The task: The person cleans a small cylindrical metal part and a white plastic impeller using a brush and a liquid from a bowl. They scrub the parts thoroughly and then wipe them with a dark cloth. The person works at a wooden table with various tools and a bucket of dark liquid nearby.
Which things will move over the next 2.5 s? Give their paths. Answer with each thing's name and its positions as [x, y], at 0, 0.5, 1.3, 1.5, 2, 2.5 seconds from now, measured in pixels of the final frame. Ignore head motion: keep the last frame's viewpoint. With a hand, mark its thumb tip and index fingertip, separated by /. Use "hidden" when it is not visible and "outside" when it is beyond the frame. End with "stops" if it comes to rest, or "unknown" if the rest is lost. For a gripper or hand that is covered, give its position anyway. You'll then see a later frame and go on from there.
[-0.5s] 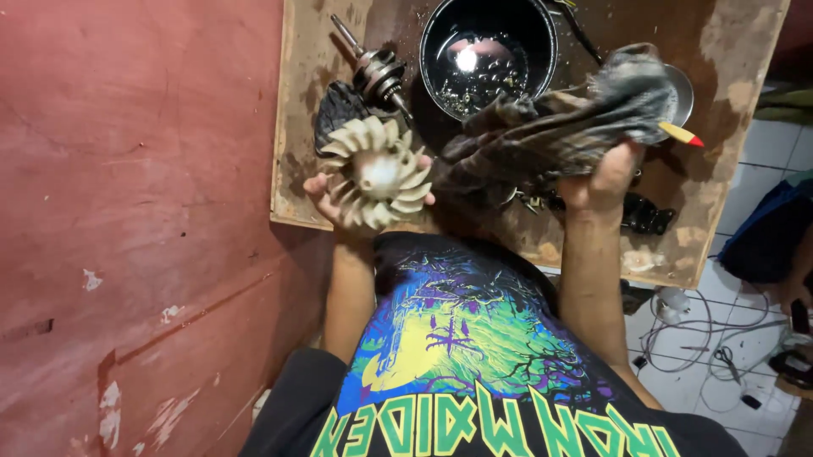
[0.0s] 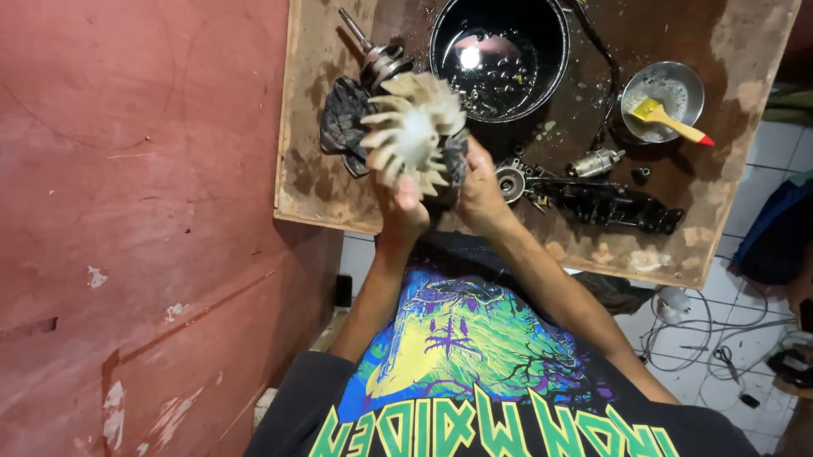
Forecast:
white plastic impeller: [413, 132] [386, 165] [401, 151] [402, 148] [414, 164] [384, 167]
dark gray cloth: [451, 165] [428, 169] [443, 186] [439, 196] [455, 192] [438, 187]
left hand: [393, 159]/[373, 104] [367, 173]/[370, 169] [381, 170]/[386, 146] [383, 156]/[381, 143] [393, 157]/[412, 151] [389, 182]/[402, 170]
right hand: [450, 153]/[432, 132] [421, 152]/[407, 144] [439, 203]/[420, 173] [435, 174]/[417, 168] [460, 171]/[436, 173] [441, 193]/[425, 187]

